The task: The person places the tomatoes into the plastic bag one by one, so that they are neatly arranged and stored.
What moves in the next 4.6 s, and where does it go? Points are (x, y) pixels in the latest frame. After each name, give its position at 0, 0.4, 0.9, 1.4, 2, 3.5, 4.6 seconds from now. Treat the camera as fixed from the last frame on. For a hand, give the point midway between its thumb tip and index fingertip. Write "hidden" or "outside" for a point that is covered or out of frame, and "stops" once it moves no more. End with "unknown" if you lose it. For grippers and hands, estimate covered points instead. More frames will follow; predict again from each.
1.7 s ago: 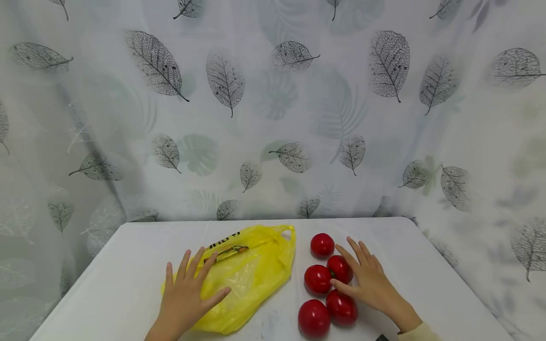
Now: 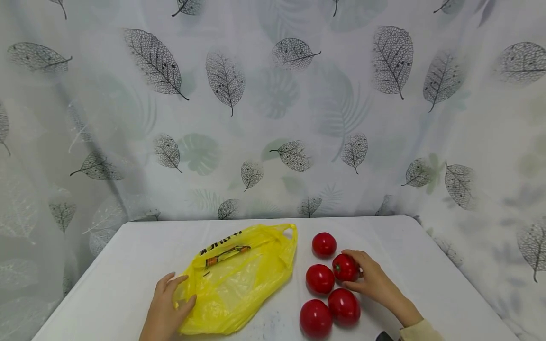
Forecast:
red tomato: (346, 268) (346, 268) (346, 264) (346, 259) (333, 262) (286, 276) (261, 283)
right hand: (345, 268) (346, 269) (346, 263) (345, 257) (333, 261) (285, 275) (261, 279)

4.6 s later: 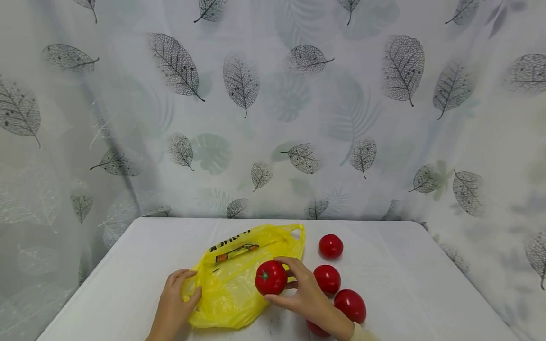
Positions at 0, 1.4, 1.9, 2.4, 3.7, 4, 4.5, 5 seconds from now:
red tomato: (271, 278) (245, 275) (237, 273) (232, 273) (223, 269) (223, 269) (220, 268) (217, 270)
right hand: (271, 275) (244, 272) (236, 269) (231, 271) (223, 267) stops

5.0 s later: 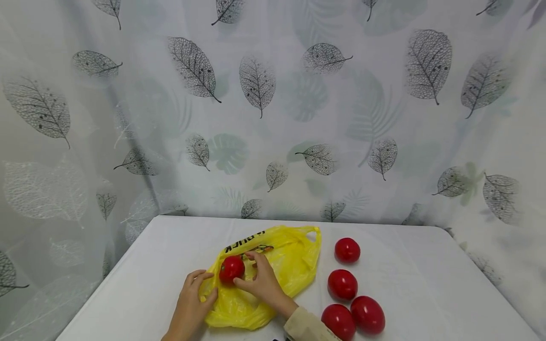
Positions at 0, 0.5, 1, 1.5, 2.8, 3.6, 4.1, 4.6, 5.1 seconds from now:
right hand: (241, 266) (242, 266) (243, 265) (246, 268) (264, 284) (284, 286) (301, 284) (321, 285) (343, 288)

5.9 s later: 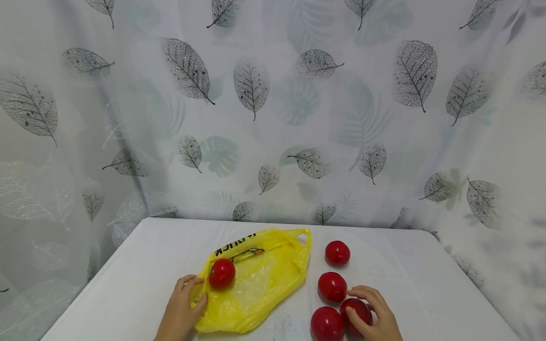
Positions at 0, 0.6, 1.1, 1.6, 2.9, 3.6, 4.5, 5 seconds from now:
red tomato: (357, 315) (356, 316) (356, 315) (357, 310) (334, 293) (313, 290) (286, 293) (275, 293)
right hand: (347, 299) (347, 309) (349, 309) (351, 300) (329, 284) (309, 282) (282, 284) (271, 285)

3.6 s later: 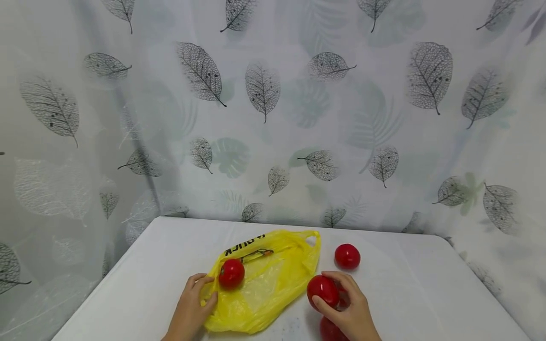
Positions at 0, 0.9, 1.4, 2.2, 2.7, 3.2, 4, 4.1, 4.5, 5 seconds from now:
red tomato: (323, 293) (297, 294) (286, 294) (269, 296) (262, 294) (253, 296) stops
right hand: (319, 284) (292, 286) (280, 286) (262, 288) (255, 286) (246, 289) (244, 290) (244, 291) (245, 290) (249, 293)

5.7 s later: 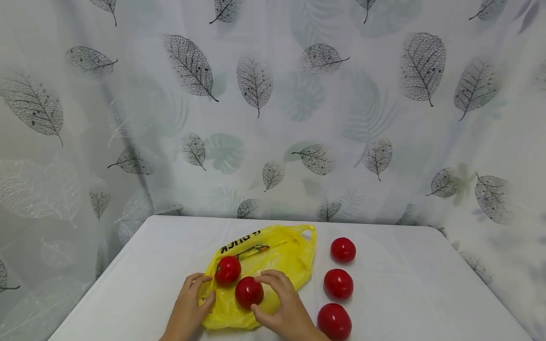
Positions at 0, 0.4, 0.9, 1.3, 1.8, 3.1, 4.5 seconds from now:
red tomato: (339, 284) (339, 284) (339, 284) (339, 284) (339, 284) (337, 280) (308, 270)
right hand: (254, 293) (269, 290) (297, 278) (325, 270) (331, 274) (331, 279) (301, 266)

